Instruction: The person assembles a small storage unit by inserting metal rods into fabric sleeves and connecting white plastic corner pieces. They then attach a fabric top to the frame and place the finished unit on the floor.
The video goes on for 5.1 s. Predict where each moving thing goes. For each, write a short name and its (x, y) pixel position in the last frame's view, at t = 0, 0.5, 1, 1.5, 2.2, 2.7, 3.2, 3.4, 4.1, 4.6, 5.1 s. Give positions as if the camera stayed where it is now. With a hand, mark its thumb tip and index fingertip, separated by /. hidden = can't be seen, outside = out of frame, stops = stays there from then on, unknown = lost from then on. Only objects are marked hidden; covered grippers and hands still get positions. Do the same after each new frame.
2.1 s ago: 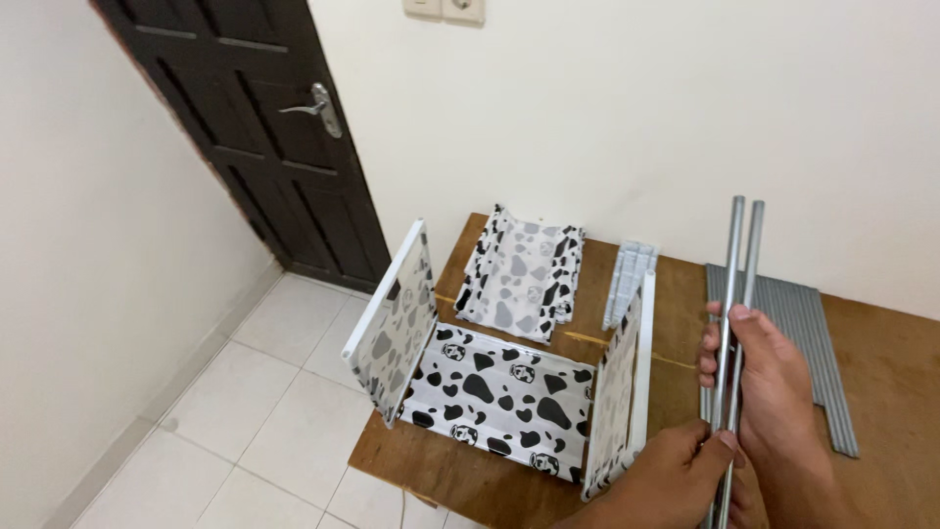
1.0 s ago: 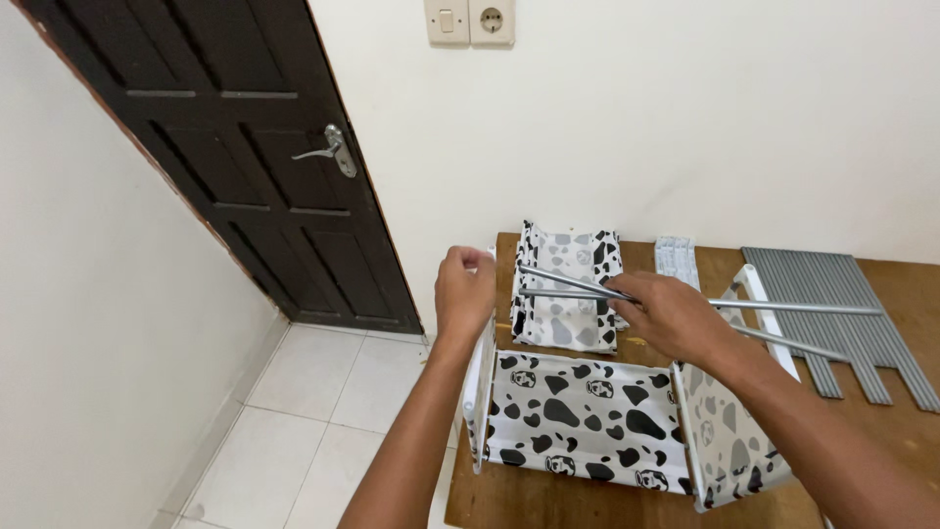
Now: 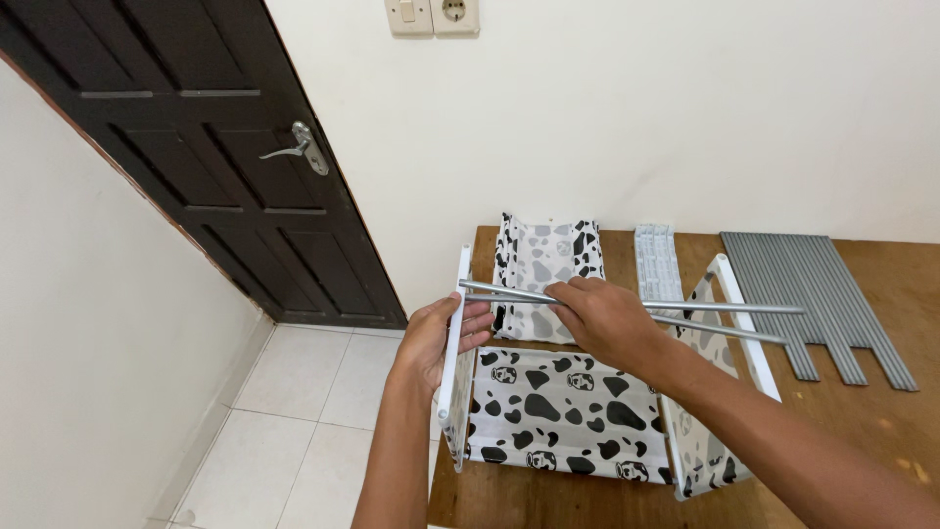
grey metal rod: (623, 312) (620, 307) (602, 306) (613, 308) (613, 308) (613, 308) (613, 308) (611, 307) (605, 308) (590, 310) (592, 312)
grey metal rod: (634, 304) (623, 312) (603, 311) (647, 334) (637, 371) (631, 371) (606, 365) stops
left hand: (454, 293)/(474, 299) (458, 298)/(479, 301) (452, 303)/(472, 306) (456, 309)/(480, 319) (452, 314)/(480, 325) (454, 315)/(480, 331) (449, 314)/(477, 331) (449, 312)/(473, 331) (570, 301)/(570, 300) (556, 306)/(555, 308) (562, 309)/(560, 311)
right hand: (554, 308)/(551, 297) (550, 312)/(553, 301) (541, 312)/(533, 293) (556, 350)/(558, 326) (544, 371)/(551, 358) (543, 374)/(541, 357) (533, 364)/(533, 348) (621, 297)/(613, 283) (761, 302)/(723, 310) (753, 311)/(733, 314) (762, 307)/(733, 315)

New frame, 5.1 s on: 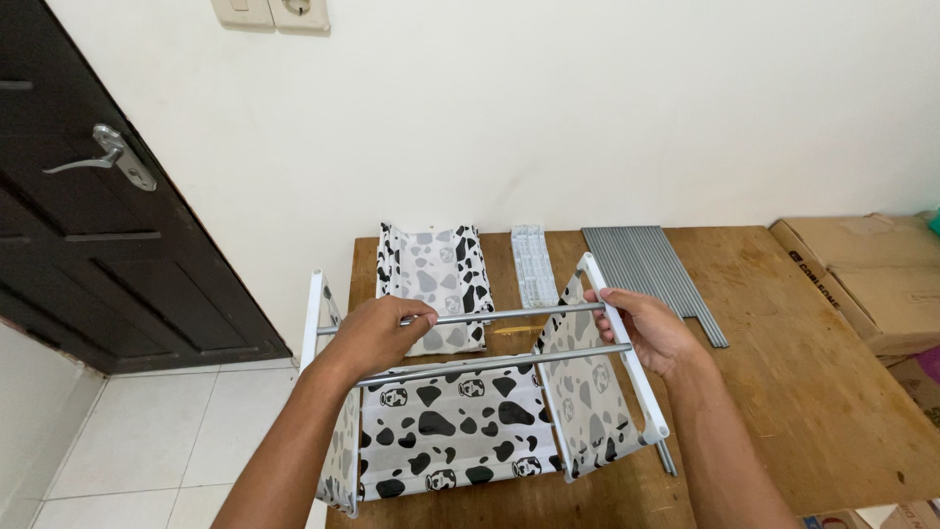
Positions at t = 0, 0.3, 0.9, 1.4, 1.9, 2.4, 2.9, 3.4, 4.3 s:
left hand: (431, 319)/(432, 320) (433, 321)/(434, 321) (438, 319)/(438, 320) (540, 361)/(530, 350) (564, 358)/(567, 349) (560, 360)/(564, 352) (559, 364)/(564, 356) (557, 364)/(562, 357) (312, 255)/(310, 249)
right hand: (604, 292)/(583, 301) (602, 291)/(582, 300) (601, 291)/(582, 301) (627, 320)/(617, 314) (634, 344)/(605, 313) (635, 346)/(609, 313) (635, 349)/(608, 316) (625, 349)/(610, 321) (628, 271)/(606, 266)

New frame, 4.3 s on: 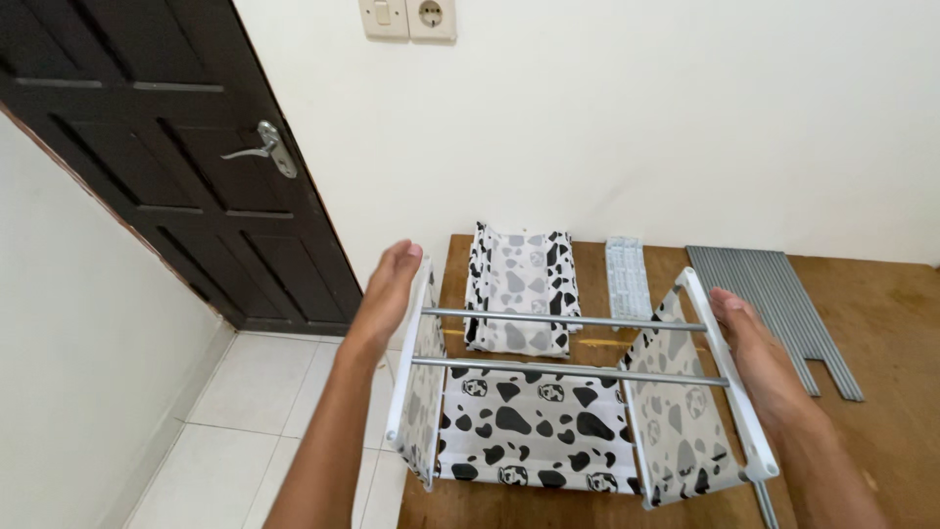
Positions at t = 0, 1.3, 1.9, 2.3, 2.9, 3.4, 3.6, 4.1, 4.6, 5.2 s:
grey metal rod: (564, 319) (553, 324) (555, 334) (560, 329) (563, 329) (563, 329) (563, 329) (563, 329) (563, 329) (536, 322)
grey metal rod: (570, 370) (556, 379) (553, 390) (561, 383) (572, 384) stops
cow-print rack frame with white side panels: (538, 420) (527, 418) (532, 428) (535, 427) (527, 425) (520, 420) (521, 417) (521, 421) (519, 429) (519, 446)
cow-print fabric sheet: (521, 289) (521, 289) (521, 289) (521, 289) (521, 289) (521, 289) (521, 289) (512, 294) (505, 378) (566, 446)
left hand: (418, 248)/(414, 243) (393, 260)/(412, 263) (414, 269)/(416, 263) (448, 300)/(424, 279) (453, 310)/(437, 294) (450, 305)/(434, 295) (449, 303)/(433, 296) (451, 304)/(434, 299) (450, 305)/(432, 285) (532, 321)/(533, 319)
right hand: (738, 303)/(710, 296) (696, 305)/(691, 294) (698, 320)/(705, 309) (693, 327)/(703, 299) (521, 442)/(519, 447) (534, 355)/(545, 361) (542, 344)/(557, 349) (550, 334)/(551, 339) (549, 390)/(549, 404) (631, 385)/(639, 385)

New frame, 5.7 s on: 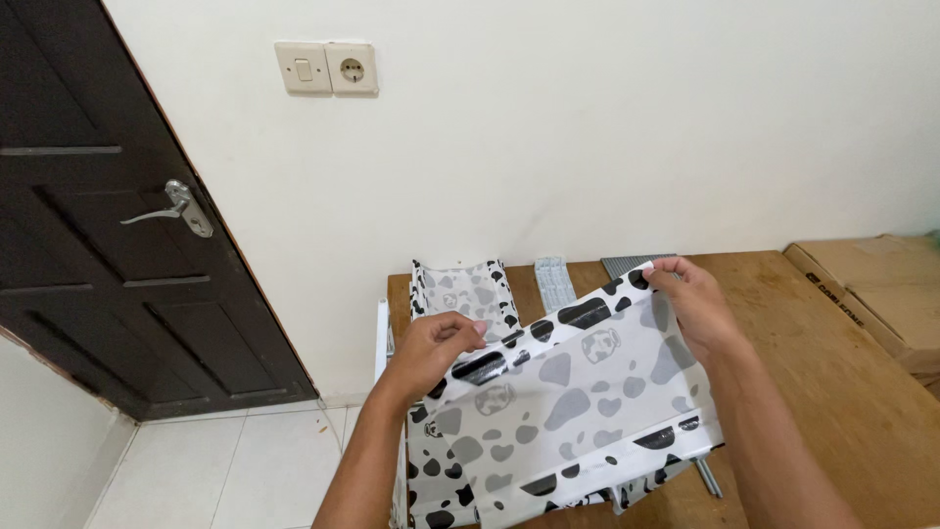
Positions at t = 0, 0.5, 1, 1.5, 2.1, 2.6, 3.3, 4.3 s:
grey metal rod: (477, 348) (441, 354) (404, 359) stops
cow-print fabric sheet: (570, 397) (552, 394) (547, 419) (541, 416) (554, 413) (555, 408) (555, 404) (558, 400)
grey metal rod: (709, 473) (709, 473) (709, 473) (677, 415) (660, 399) (673, 420) (754, 325) (756, 318)
left hand: (484, 330)/(482, 340) (452, 333)/(451, 320) (489, 337)/(475, 328) (513, 334)/(499, 333) (522, 330)/(502, 333) (525, 329)/(502, 330) (530, 328)/(504, 325) (530, 325)/(503, 320)
right hand: (647, 270)/(644, 272) (647, 296)/(646, 304) (643, 316)/(637, 317) (674, 413)/(677, 413) (664, 437)/(675, 434) (672, 405)/(675, 419) (721, 286)/(719, 306) (706, 311)/(728, 337)

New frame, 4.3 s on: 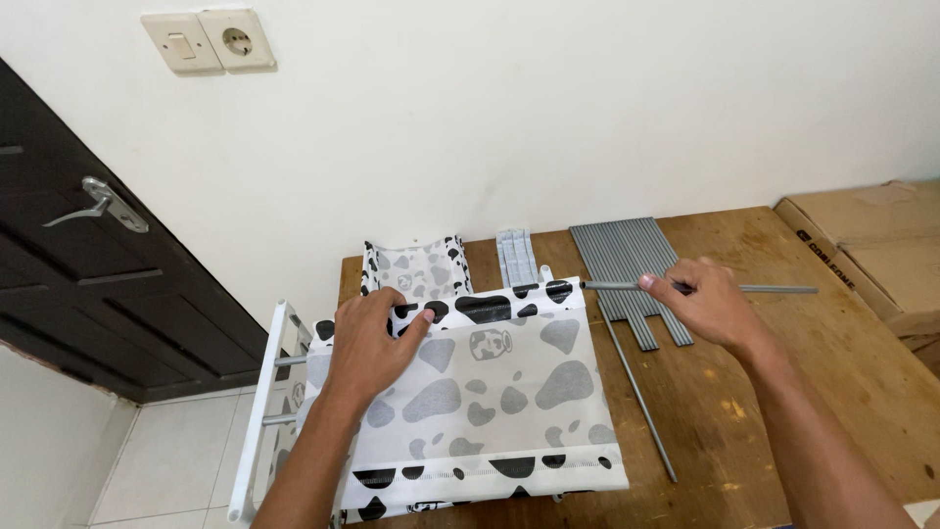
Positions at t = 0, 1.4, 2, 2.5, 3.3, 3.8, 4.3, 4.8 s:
cow-print fabric sheet: (467, 394) (460, 400) (465, 403) (464, 405) (469, 403) (472, 404) (470, 408) (446, 407)
grey metal rod: (699, 288) (664, 268) (614, 295) (524, 305) (451, 319) (465, 321) (440, 318) (455, 317)
right hand: (642, 283)/(673, 308) (556, 267)/(569, 282) (638, 269)/(647, 298) (564, 278)/(580, 301) (580, 277)/(578, 282) (607, 291)/(603, 317) (591, 285)/(590, 322) (627, 408)/(636, 413)

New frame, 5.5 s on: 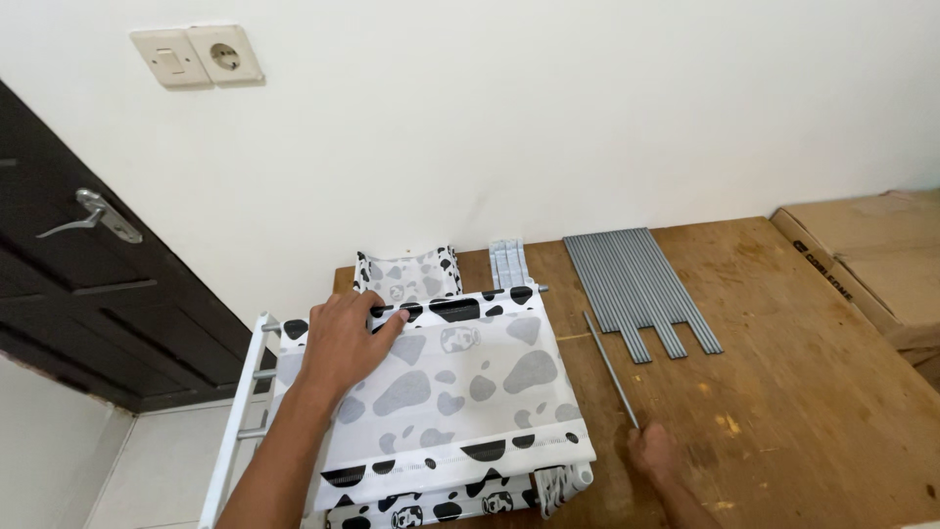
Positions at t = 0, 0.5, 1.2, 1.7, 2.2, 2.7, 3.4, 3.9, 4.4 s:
cow-print fabric sheet: (438, 397) (422, 376) (403, 389) (402, 388) (391, 409) (394, 405) (395, 403) (389, 400) (400, 390)
grey metal rod: (414, 309) (390, 299) (387, 330) stops
grey metal rod: (618, 389) (619, 374) (627, 306) (671, 378) (669, 379) (662, 379) (666, 372) (671, 359) (633, 379)
left hand: (403, 316)/(380, 314) (383, 308)/(361, 303) (545, 472)/(552, 413) (540, 450)/(548, 418) (543, 433)/(540, 409) (544, 436)/(539, 413) (545, 438)/(541, 416) (554, 437)/(544, 421) (542, 429)/(540, 416)
right hand: (628, 427)/(637, 430) (632, 399)/(645, 400) (657, 325)/(660, 346) (701, 356)/(705, 371) (694, 357)/(697, 368) (686, 357)/(689, 367) (685, 349)/(699, 369) (697, 315)/(722, 341) (637, 337)/(655, 362)

